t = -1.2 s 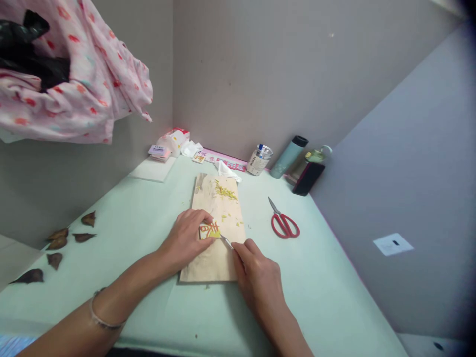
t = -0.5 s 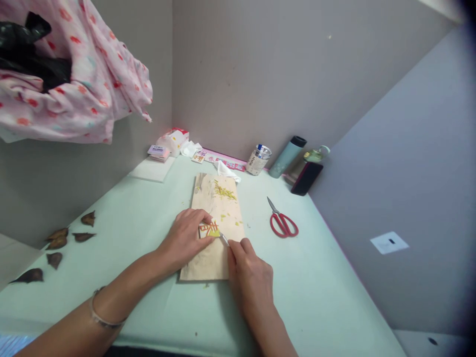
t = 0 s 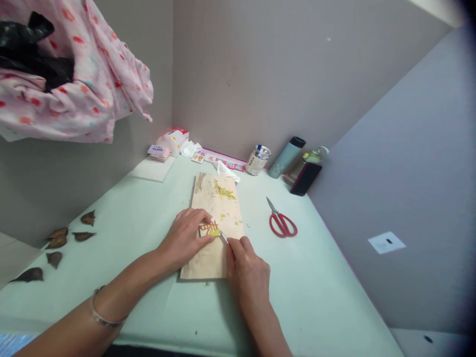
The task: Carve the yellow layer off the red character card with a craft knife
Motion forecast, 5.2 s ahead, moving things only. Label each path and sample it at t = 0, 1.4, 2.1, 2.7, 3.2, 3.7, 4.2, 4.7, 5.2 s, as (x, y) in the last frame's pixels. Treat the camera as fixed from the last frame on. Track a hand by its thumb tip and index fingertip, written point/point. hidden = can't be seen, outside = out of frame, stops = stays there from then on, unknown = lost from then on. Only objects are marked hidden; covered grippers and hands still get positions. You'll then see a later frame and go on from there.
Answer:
silver craft knife: (225, 239) (225, 239) (229, 234) (229, 232) (236, 224) (226, 219) (227, 226) (218, 227) (222, 224)
right hand: (233, 246)/(228, 247) (232, 246)/(227, 247) (238, 238)/(232, 236) (242, 236)/(232, 234) (227, 229)/(225, 227) (219, 218)/(223, 224) (221, 233)/(224, 236) (220, 228)/(222, 236) (216, 228)/(225, 237)

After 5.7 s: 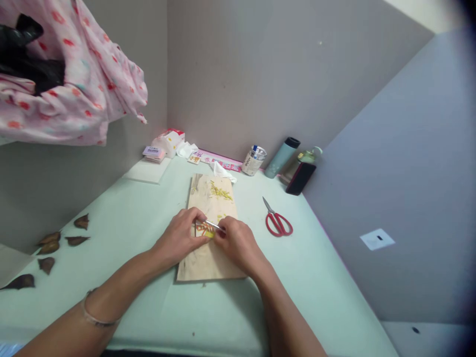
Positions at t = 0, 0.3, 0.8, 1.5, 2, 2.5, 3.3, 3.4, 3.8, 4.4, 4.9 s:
silver craft knife: (216, 227) (230, 221) (229, 240) stops
right hand: (217, 234)/(220, 238) (228, 225)/(228, 233) (238, 243)/(229, 244) (238, 247)/(227, 243) (235, 246)/(226, 242) (237, 247)/(227, 242) (234, 244)/(227, 240) stops

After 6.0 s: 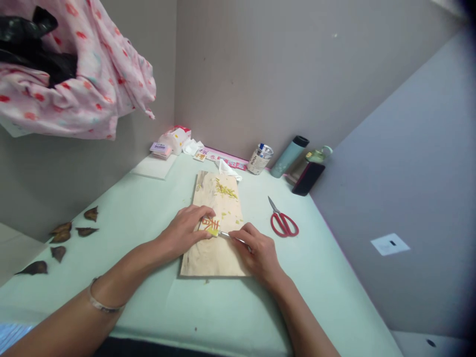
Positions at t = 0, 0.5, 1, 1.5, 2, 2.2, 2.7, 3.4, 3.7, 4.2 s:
silver craft knife: (229, 236) (227, 236) (227, 234) (235, 219) (219, 234) (216, 240) (249, 204) (234, 224) (228, 226) (227, 225)
left hand: (208, 232)/(214, 218) (208, 232)/(214, 218) (208, 233)/(213, 218) (227, 228)/(225, 219) (217, 221)/(213, 228) (219, 228)/(211, 234) (210, 239)/(215, 212) (211, 227)/(219, 211) stops
right hand: (236, 237)/(229, 236) (235, 237)/(228, 238) (239, 238)/(230, 243) (236, 222)/(226, 223) (228, 244)/(222, 247) (217, 245)/(216, 261) (254, 209)/(247, 212) (243, 225)/(232, 223) stops

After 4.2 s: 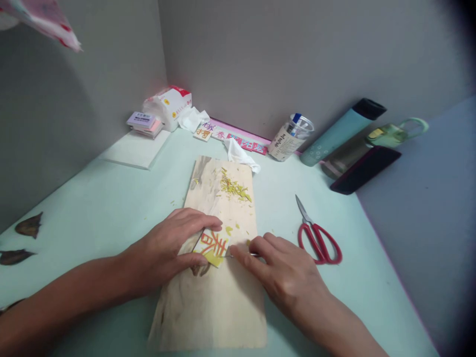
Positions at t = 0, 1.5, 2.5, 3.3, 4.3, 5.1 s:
silver craft knife: (231, 256) (242, 266) (247, 261) (249, 270) (231, 260) (235, 261)
right hand: (251, 258)/(235, 254) (250, 281)/(231, 258) (255, 277)/(237, 257) (258, 285)/(240, 259) (233, 258)/(240, 269) (228, 271)/(242, 284)

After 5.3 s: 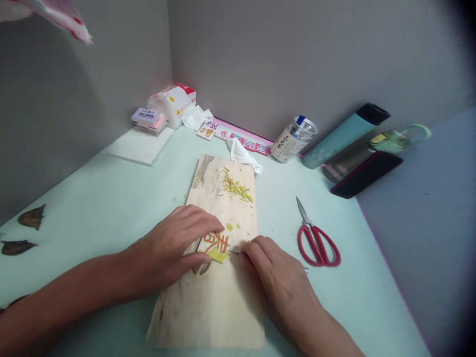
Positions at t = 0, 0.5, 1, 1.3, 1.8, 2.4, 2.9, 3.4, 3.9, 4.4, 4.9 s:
silver craft knife: (237, 253) (235, 256) (242, 260) (242, 263) (243, 261) (234, 257) (233, 258) (233, 257) (233, 258) (235, 265) (238, 263)
left hand: (212, 254)/(223, 233) (215, 254)/(223, 233) (215, 255)/(224, 234) (214, 254)/(224, 233) (215, 257)/(224, 233) (213, 256)/(223, 234) (213, 256)/(222, 235) (212, 256)/(222, 233) (211, 255)/(222, 234) (212, 255)/(223, 234) (215, 271)/(223, 236)
right hand: (249, 256)/(243, 263) (251, 264)/(241, 267) (251, 260)/(242, 262) (252, 264)/(243, 266) (264, 281)/(244, 258) (261, 278)/(238, 262) (264, 282)/(240, 261) (260, 290)/(240, 286) (261, 279)/(245, 291) (254, 288)/(241, 298) (271, 290)/(240, 265)

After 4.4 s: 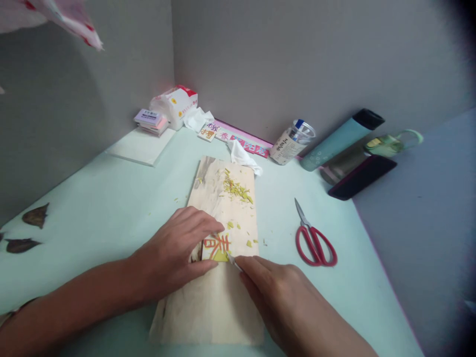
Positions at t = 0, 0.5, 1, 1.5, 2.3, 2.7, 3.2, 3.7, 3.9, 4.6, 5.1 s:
silver craft knife: (236, 264) (239, 261) (238, 261) (236, 260) (239, 267) (239, 258) (258, 257) (246, 260) stops
left hand: (213, 254)/(225, 233) (216, 269)/(225, 235) (216, 271)/(225, 237) (216, 270)/(224, 238) (215, 263)/(224, 240) (215, 265)/(225, 240) (214, 262)/(225, 239) (219, 260)/(226, 239) stops
right hand: (254, 286)/(242, 296) (271, 288)/(241, 263) (276, 286)/(242, 263) (271, 287)/(240, 263) (250, 292)/(230, 265) (262, 290)/(245, 261) (264, 267)/(254, 250) (269, 270)/(250, 259) (273, 271)/(253, 259) (278, 280)/(255, 259) (264, 262)/(247, 259)

